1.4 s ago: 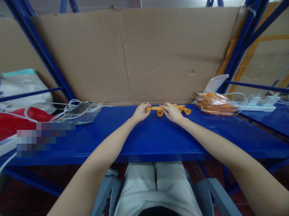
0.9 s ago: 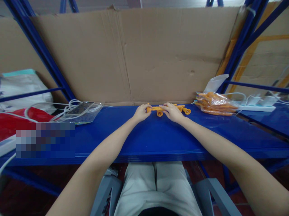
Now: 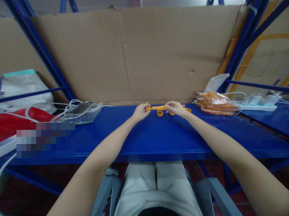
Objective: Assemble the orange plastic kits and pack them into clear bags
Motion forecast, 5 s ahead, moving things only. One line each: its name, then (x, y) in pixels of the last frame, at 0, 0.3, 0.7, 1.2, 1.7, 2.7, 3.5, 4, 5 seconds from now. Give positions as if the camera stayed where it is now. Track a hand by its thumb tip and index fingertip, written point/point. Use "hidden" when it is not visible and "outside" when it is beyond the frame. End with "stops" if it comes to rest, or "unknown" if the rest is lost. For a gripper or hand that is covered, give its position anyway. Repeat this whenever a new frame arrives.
right hand: (164, 105)/(165, 106) (164, 106)/(165, 107) (165, 103)/(168, 111) (163, 107)/(163, 106) (165, 103)/(165, 111) (164, 107)/(162, 108) (162, 106)/(166, 111) (162, 105)/(167, 112) (162, 112)/(160, 106)

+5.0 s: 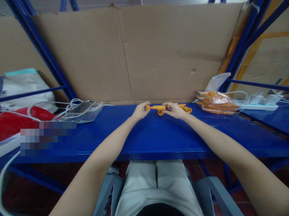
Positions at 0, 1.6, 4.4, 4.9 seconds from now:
clear plastic bag with green header: (86, 112) (86, 112) (135, 113) (134, 112)
left hand: (149, 110)/(150, 104) (139, 107)/(137, 102) (141, 119)/(142, 114) (129, 115)/(129, 113)
right hand: (163, 111)/(161, 105) (163, 112)/(165, 110) (160, 115)/(154, 110) (157, 114)/(153, 109)

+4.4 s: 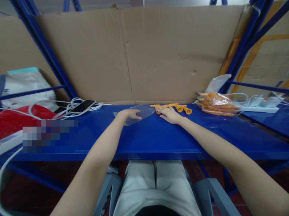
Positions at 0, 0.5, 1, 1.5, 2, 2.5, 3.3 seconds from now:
orange plastic T-handle plunger assembly: (159, 106) (159, 106) (159, 106) (164, 109) (166, 109) (161, 110) (155, 113)
left hand: (141, 119)/(142, 114) (129, 114)/(129, 113) unknown
right hand: (160, 115)/(154, 110) (158, 114)/(153, 110) (159, 115)/(157, 112) (169, 110)/(169, 107) (171, 111)/(170, 109) (166, 110)/(163, 108) (160, 114)/(160, 108)

